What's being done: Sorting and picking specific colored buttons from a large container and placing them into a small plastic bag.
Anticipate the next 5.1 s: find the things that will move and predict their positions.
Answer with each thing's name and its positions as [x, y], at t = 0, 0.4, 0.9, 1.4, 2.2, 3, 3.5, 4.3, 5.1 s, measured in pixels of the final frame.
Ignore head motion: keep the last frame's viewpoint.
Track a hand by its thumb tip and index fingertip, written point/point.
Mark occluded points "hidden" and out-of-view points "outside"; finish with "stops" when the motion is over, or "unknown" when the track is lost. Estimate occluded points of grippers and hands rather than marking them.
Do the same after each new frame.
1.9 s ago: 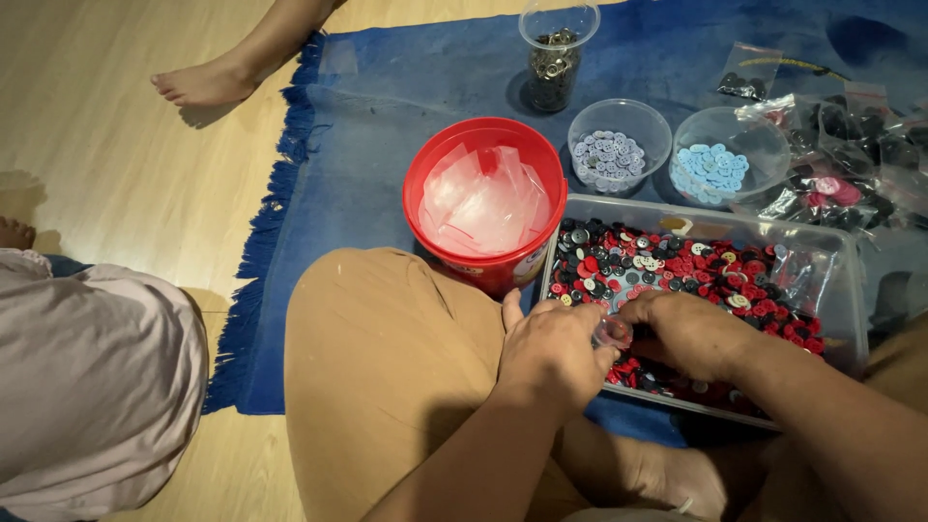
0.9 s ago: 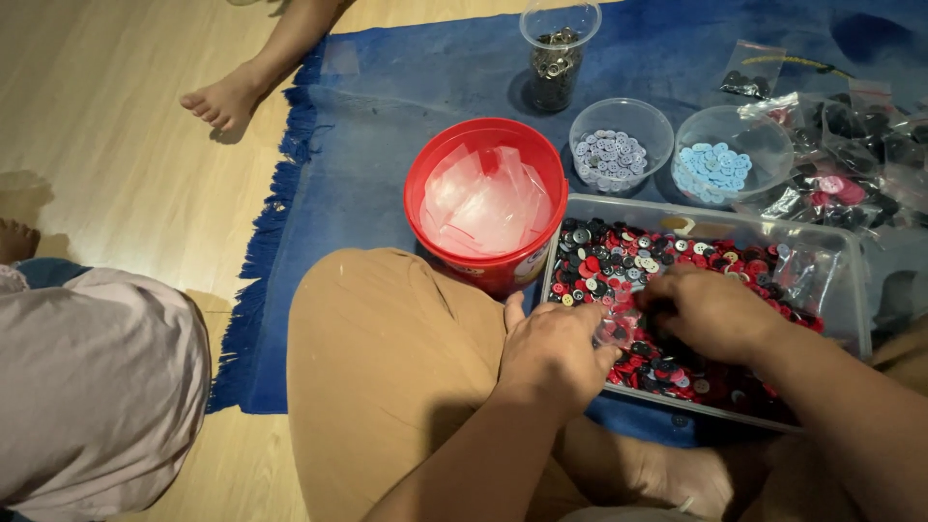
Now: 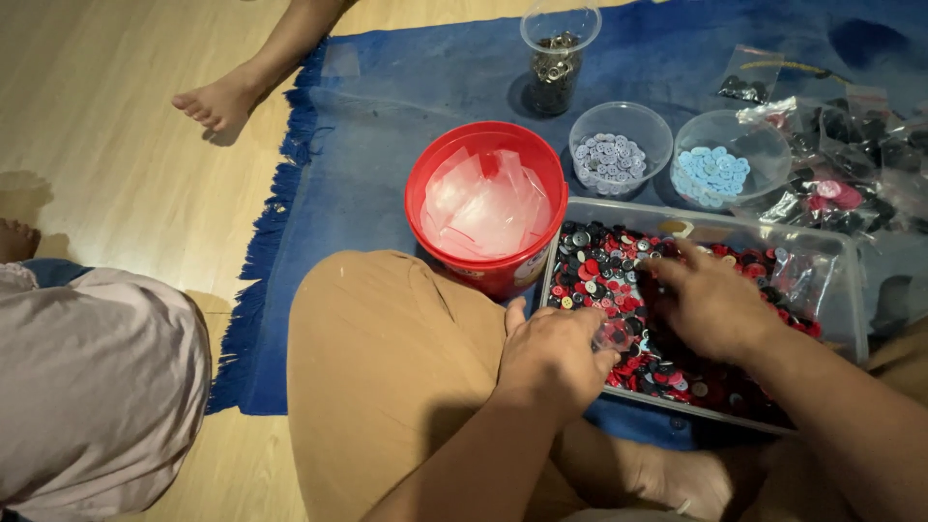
small clear plastic zip bag: [613, 336] [611, 321] [599, 307] [601, 314] [608, 317] stops
left hand: [609, 356]/[597, 325] [615, 339]/[600, 310] [598, 326]/[588, 298] [602, 335]/[588, 307] [599, 332]/[592, 306] [603, 343]/[591, 310] stops
right hand: [662, 307]/[647, 260] [666, 353]/[651, 348] [708, 287]/[700, 276] [685, 306]/[679, 301] [699, 318]/[693, 317] [656, 297]/[642, 294] [635, 334]/[628, 323] [636, 335]/[628, 326] [619, 343]/[624, 338]

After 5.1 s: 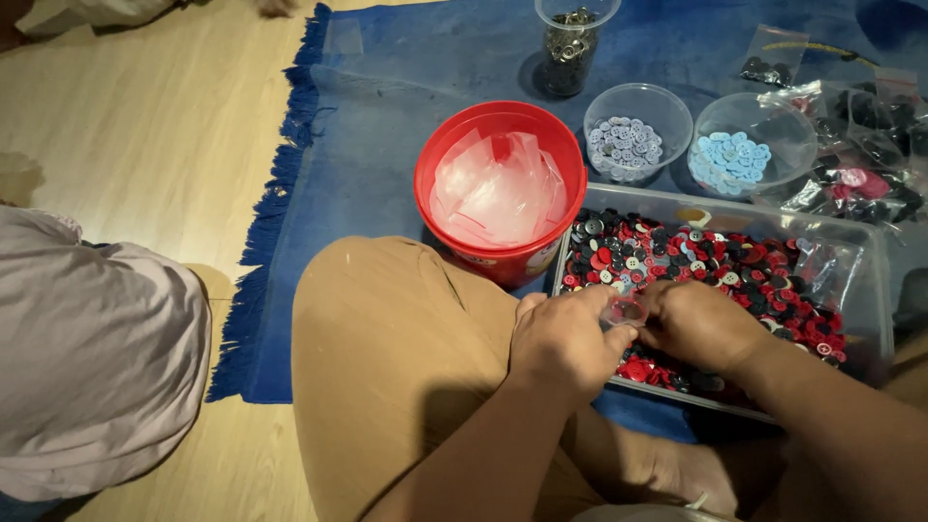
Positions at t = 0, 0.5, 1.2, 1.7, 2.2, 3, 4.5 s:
right hand: [636, 332]/[640, 326] [640, 314]/[649, 317] [670, 286]/[671, 296] [667, 252]/[657, 258] [729, 364]/[636, 328] [673, 303]/[667, 292] [665, 299]/[652, 283]

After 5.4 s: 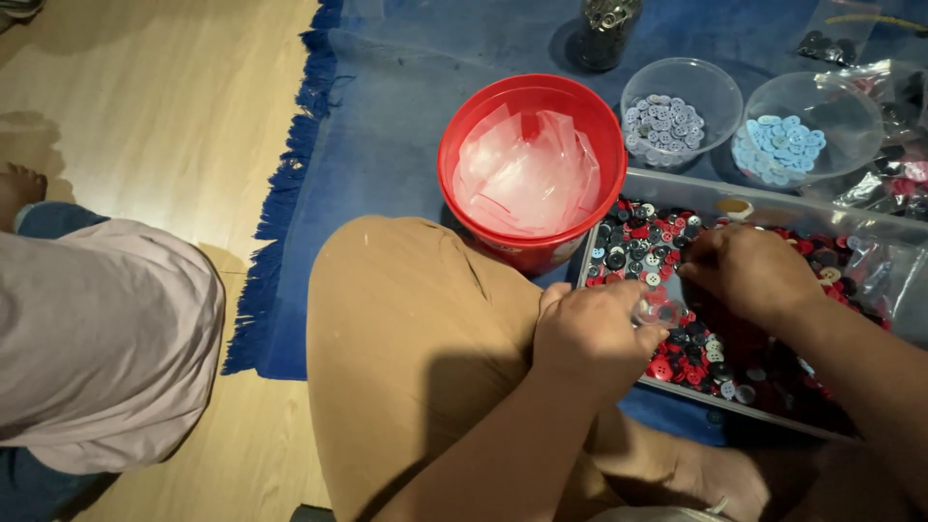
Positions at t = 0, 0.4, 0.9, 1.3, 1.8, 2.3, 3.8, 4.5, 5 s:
small clear plastic zip bag: [658, 309] [658, 315] [663, 310] [658, 306] [662, 306] [660, 310] [642, 273] [652, 285] [661, 288]
left hand: [660, 329]/[638, 305] [661, 331]/[639, 299] [668, 330]/[645, 307] [663, 328]/[636, 287] [663, 326]/[640, 286] [664, 331]/[639, 296] [644, 293]/[625, 259] [652, 304]/[635, 263] [659, 312]/[640, 267]
right hand: [693, 271]/[694, 267] [703, 273]/[702, 265] [697, 259]/[686, 251] [695, 283]/[684, 282] [697, 248]/[696, 246] [669, 261]/[670, 250] [660, 271]/[656, 254] [686, 275]/[684, 266] [693, 249]/[679, 245]

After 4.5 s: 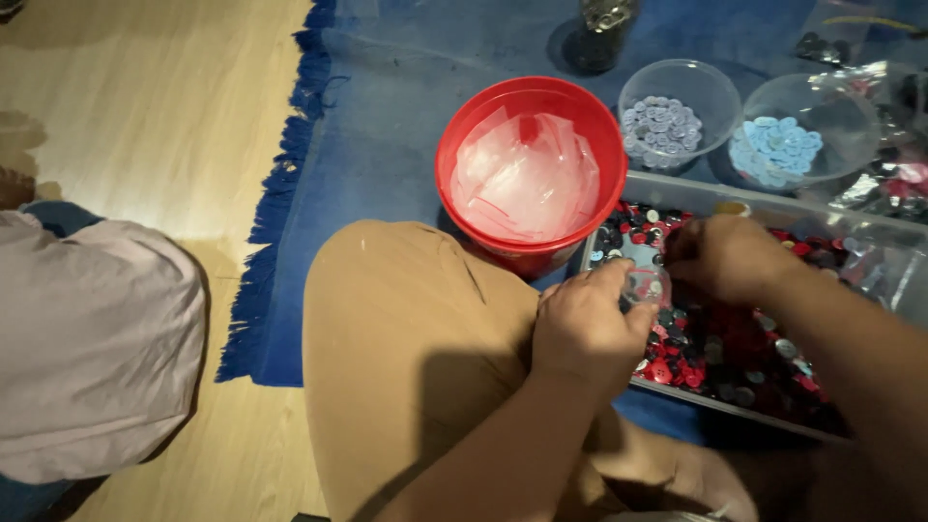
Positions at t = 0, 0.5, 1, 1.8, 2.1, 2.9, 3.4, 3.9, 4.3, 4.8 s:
small clear plastic zip bag: [645, 289] [654, 291] [646, 292] [648, 294] [653, 290] [702, 320] [696, 328] [709, 324] hidden hidden
left hand: [646, 308]/[628, 267] [653, 315]/[634, 270] [649, 312]/[626, 271] [655, 314]/[630, 270] [654, 314]/[635, 267] [671, 315]/[670, 314] [679, 322]/[677, 326] [703, 315]/[700, 315] [557, 167]/[566, 133] [517, 148]/[519, 150]
right hand: [679, 277]/[677, 268] [686, 252]/[671, 248] [663, 267]/[669, 259] [650, 275]/[654, 270] [671, 286]/[663, 287] [743, 325]/[729, 307] [718, 333]/[722, 322] [721, 328]/[719, 326] outside [890, 204]/[918, 170]

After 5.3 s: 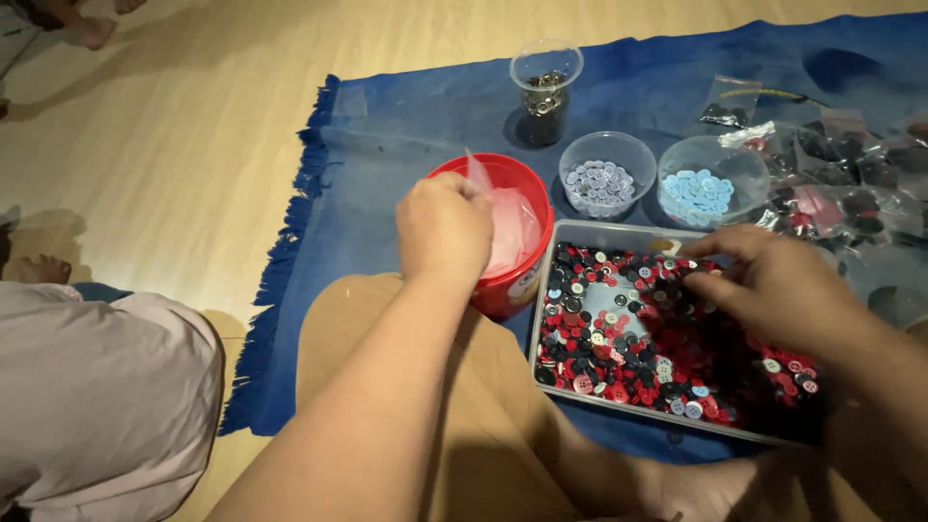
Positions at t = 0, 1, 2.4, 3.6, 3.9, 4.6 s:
small clear plastic zip bag: [477, 177] [590, 339] [592, 346] [605, 347] [595, 336] [574, 323]
left hand: [476, 202]/[476, 206] [595, 351]/[595, 340] [588, 353]/[589, 351] [618, 379]/[603, 304] [595, 364]/[587, 312] [575, 341]/[568, 300]
right hand: [700, 286]/[693, 260] [617, 357]/[622, 357] [609, 353]/[613, 357] [621, 350]/[620, 347] [604, 345]/[598, 362] [733, 324]/[712, 290]

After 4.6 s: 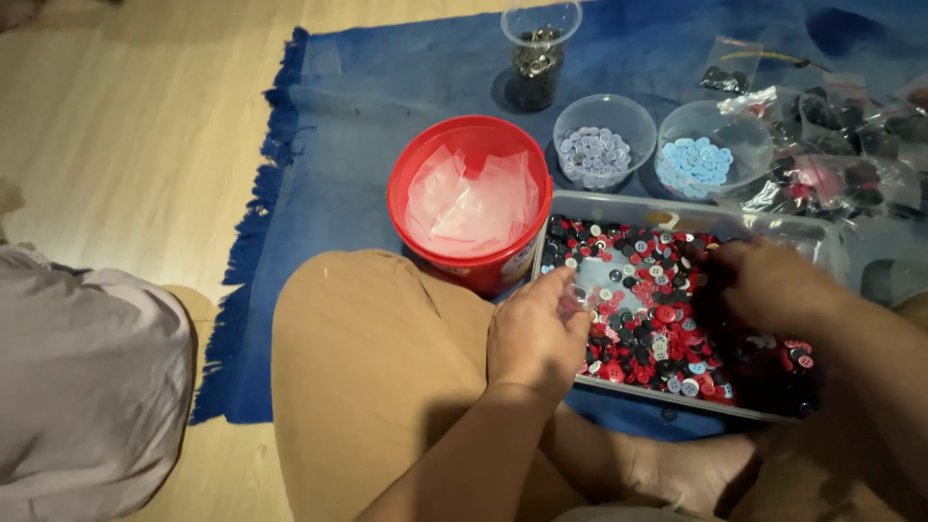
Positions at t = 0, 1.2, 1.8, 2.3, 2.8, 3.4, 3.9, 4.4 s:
small clear plastic zip bag: [576, 297] [577, 307] [586, 311] [589, 311] [593, 316] [595, 319] [605, 295] [604, 312]
left hand: [577, 316]/[570, 273] [578, 328]/[571, 285] [588, 332]/[583, 289] [594, 331]/[586, 295] [595, 338]/[592, 299] [600, 338]/[593, 297] [604, 317]/[600, 271] [609, 334]/[606, 301]
right hand: [740, 295]/[718, 260] [677, 286]/[664, 280] [647, 301]/[641, 293] [709, 276]/[706, 291] [687, 295]/[684, 281] [675, 305]/[677, 294] [691, 274]/[695, 280] [624, 322]/[614, 323]

